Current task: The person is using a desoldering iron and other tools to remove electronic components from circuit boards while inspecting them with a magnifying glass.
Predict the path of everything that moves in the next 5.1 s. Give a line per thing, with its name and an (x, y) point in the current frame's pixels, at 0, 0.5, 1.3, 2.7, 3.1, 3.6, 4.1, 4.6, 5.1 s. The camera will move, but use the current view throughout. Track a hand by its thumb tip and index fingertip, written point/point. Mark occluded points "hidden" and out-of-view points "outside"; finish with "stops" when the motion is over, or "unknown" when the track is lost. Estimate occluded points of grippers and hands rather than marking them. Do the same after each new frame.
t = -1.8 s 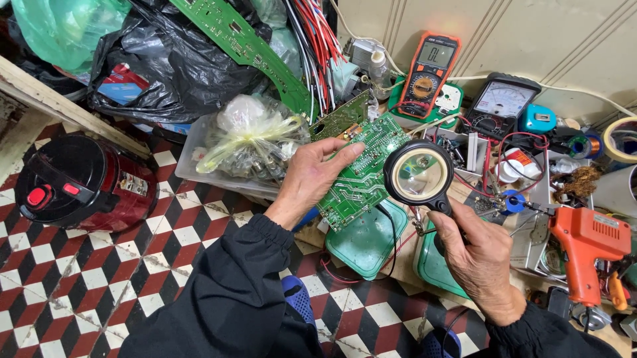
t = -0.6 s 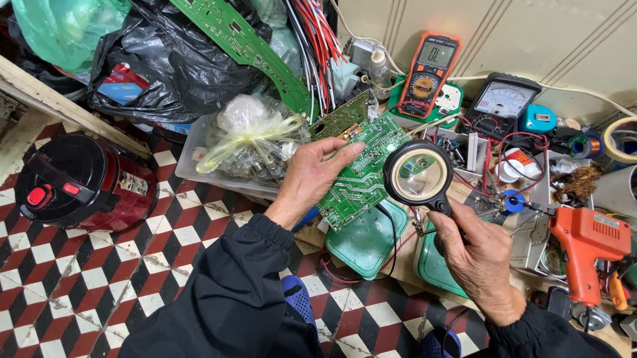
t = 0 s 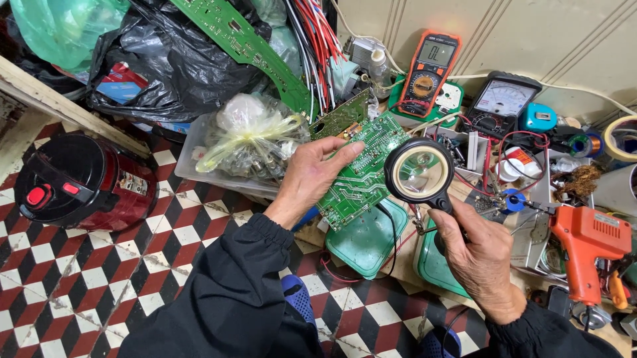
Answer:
green and tan circuit board: (361, 171) (361, 171) (360, 170) (360, 170) (360, 171) (359, 170) (347, 160) (343, 167) (346, 169)
magnifying glass on a stand: (418, 174) (419, 173) (418, 173) (418, 173) (416, 172) (415, 172) (499, 123) (465, 122) (464, 133)
left hand: (359, 150)/(359, 155) (359, 150)/(358, 152) (358, 150)/(358, 155) (359, 150)/(359, 156) (358, 150)/(359, 153) (359, 149)/(359, 154) (331, 139)/(334, 145) (325, 142)/(326, 145) (332, 147)/(336, 148)
right hand: (436, 216)/(441, 197) (435, 216)/(441, 195) (434, 216)/(441, 196) (435, 216)/(440, 196) (434, 216)/(439, 195) (433, 216)/(438, 196) (485, 166)/(499, 171) (454, 156)/(461, 159) (450, 157)/(456, 160)

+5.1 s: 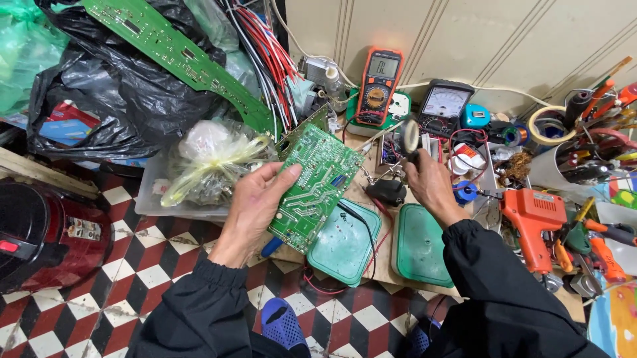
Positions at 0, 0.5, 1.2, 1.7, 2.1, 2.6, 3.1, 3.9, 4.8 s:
green and tan circuit board: (313, 187) (344, 173) (450, 179) (427, 202) (409, 217) (403, 217) (408, 215) (406, 209) (406, 211)
magnifying glass on a stand: (410, 141) (434, 151) stops
left hand: (297, 168)/(300, 169) (332, 179)/(328, 164) (451, 196)/(456, 172) (438, 176)/(430, 154) (418, 180)/(416, 170) (407, 181)/(401, 173) (400, 179)/(395, 175) (409, 179)/(411, 167) (411, 182)/(409, 177)
right hand: (403, 164)/(408, 166) (441, 178)/(444, 178) (482, 191)/(469, 167) (474, 201)/(452, 174) (461, 199)/(445, 177) (449, 203)/(439, 181) (446, 207)/(437, 183) (446, 204)/(434, 181) (445, 206)/(432, 185)

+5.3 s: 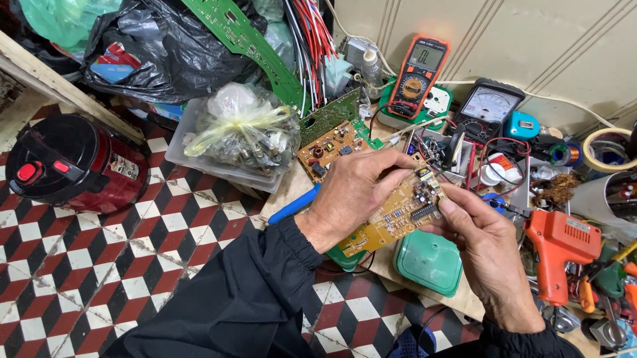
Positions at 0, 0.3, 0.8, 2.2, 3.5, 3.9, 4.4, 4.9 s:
green and tan circuit board: (394, 208) (395, 207) (395, 208) (447, 263) (418, 277) (413, 261) (428, 281) (430, 281)
left hand: (403, 174)/(408, 167) (404, 174)/(406, 167) (403, 175)/(404, 167) (437, 212)/(442, 206) (427, 234)/(437, 215) (412, 218)/(424, 198) (437, 230)/(452, 219) (445, 235)/(463, 232)
right hand: (447, 206)/(435, 185) (446, 206)/(436, 187) (447, 208)/(436, 187) (473, 272)/(480, 239) (475, 256)/(473, 227) (426, 267)/(447, 218) (436, 282)/(482, 225) (438, 287)/(487, 233)

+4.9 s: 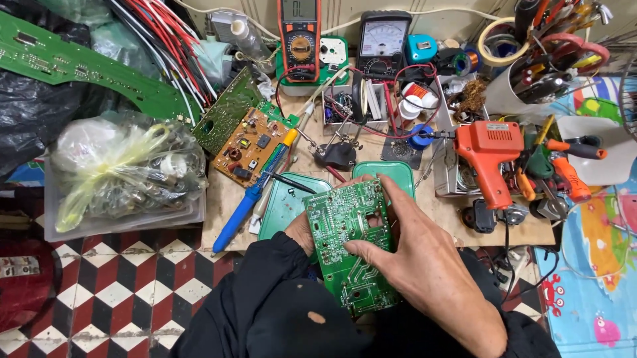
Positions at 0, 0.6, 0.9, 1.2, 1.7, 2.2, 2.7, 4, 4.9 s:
green and tan circuit board: (353, 245) (346, 237) (345, 238) (339, 241) (331, 238) stops
orange soldering gun: (488, 146) (488, 146) (482, 146) (497, 154) (473, 232) (483, 234) (433, 232) (434, 237) (432, 238)
left hand: (354, 193)/(372, 182) (354, 194)/(379, 191) (352, 196)/(375, 192) (342, 197)/(364, 192) (330, 200)/(350, 196) (327, 198)/(347, 195) (322, 199)/(340, 198) (320, 196)/(336, 198) (326, 184)/(340, 189)
right hand: (356, 251)/(382, 178) (475, 174)/(506, 170) (465, 175)/(490, 188) (491, 184)/(493, 196) (457, 244)/(461, 234) (466, 235)/(466, 236) (432, 244)/(433, 246) stops

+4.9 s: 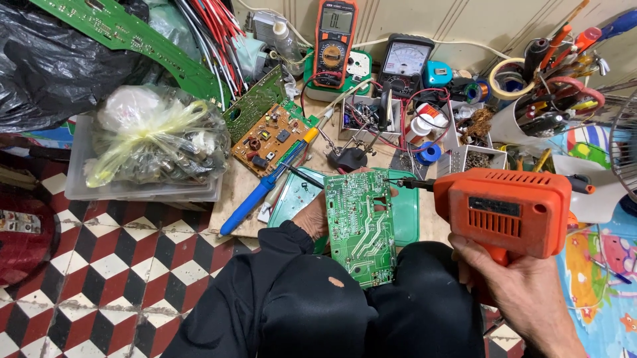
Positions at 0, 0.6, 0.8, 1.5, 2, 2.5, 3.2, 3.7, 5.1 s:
orange soldering gun: (501, 215) (507, 215) (503, 218) (503, 216) (508, 216) (507, 214) (519, 213) (530, 207) (527, 218)
left hand: (360, 174)/(372, 181) (355, 177)/(367, 186) (356, 178)/(366, 187) (353, 177)/(363, 187) (352, 173)/(361, 185) (352, 172)/(360, 185) (356, 159)/(364, 175) (365, 157)/(372, 174) (353, 166)/(359, 187)
right hand: (461, 243)/(461, 247) (467, 247)/(469, 241) (466, 249)/(470, 239) (466, 249)/(469, 238) (469, 249)/(474, 235) (467, 245)/(470, 238) (475, 244)/(472, 250) (483, 238)/(474, 249) (480, 250)/(481, 252)

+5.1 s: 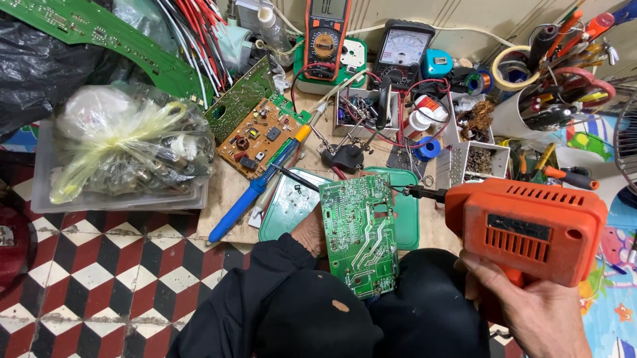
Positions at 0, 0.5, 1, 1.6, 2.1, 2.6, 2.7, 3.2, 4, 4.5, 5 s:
orange soldering gun: (523, 231) (520, 231) (513, 232) (507, 231) (516, 232) (516, 231) (515, 231) (517, 232) (514, 231) (510, 235) (561, 226)
left hand: (342, 178)/(349, 199) (337, 176)/(342, 199) (335, 178)/(340, 202) (335, 170)/(339, 196) (332, 171)/(336, 198) (330, 171)/(334, 199) (331, 169)/(334, 198) (328, 170)/(332, 200) (326, 168)/(328, 201) (322, 169)/(324, 201) (322, 166)/(323, 201)
right hand: (475, 264)/(476, 266) (474, 259)/(471, 262) (470, 266)/(470, 260) (466, 262)/(466, 266) (471, 263)/(471, 262) (471, 263)/(471, 265) (471, 263)/(470, 267) (472, 265)/(471, 268) (472, 267)/(471, 269) (468, 272)/(475, 255) (502, 251)/(547, 205)

